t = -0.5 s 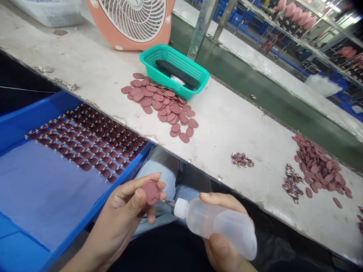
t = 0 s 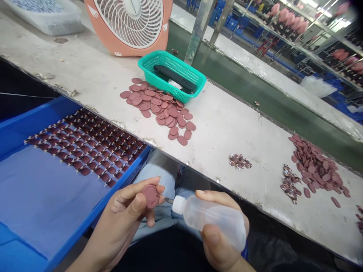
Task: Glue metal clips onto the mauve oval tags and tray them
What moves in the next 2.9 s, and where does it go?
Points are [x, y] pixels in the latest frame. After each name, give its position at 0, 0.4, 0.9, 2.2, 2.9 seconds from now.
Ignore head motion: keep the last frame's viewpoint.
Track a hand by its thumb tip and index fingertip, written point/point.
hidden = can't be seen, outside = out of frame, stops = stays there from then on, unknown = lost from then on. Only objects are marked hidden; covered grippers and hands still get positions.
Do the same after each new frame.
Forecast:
translucent glue bottle: [212, 218] [218, 178] [208, 155] stops
mauve oval tag: [150, 196] [140, 185] hidden [171, 208] [170, 207]
left hand: [145, 195]/[155, 183] [138, 176]/[139, 171] unknown
right hand: [204, 230]/[201, 194] [236, 180]/[209, 162] [223, 161]/[225, 145] [180, 215]/[180, 206] [179, 214]/[176, 212]

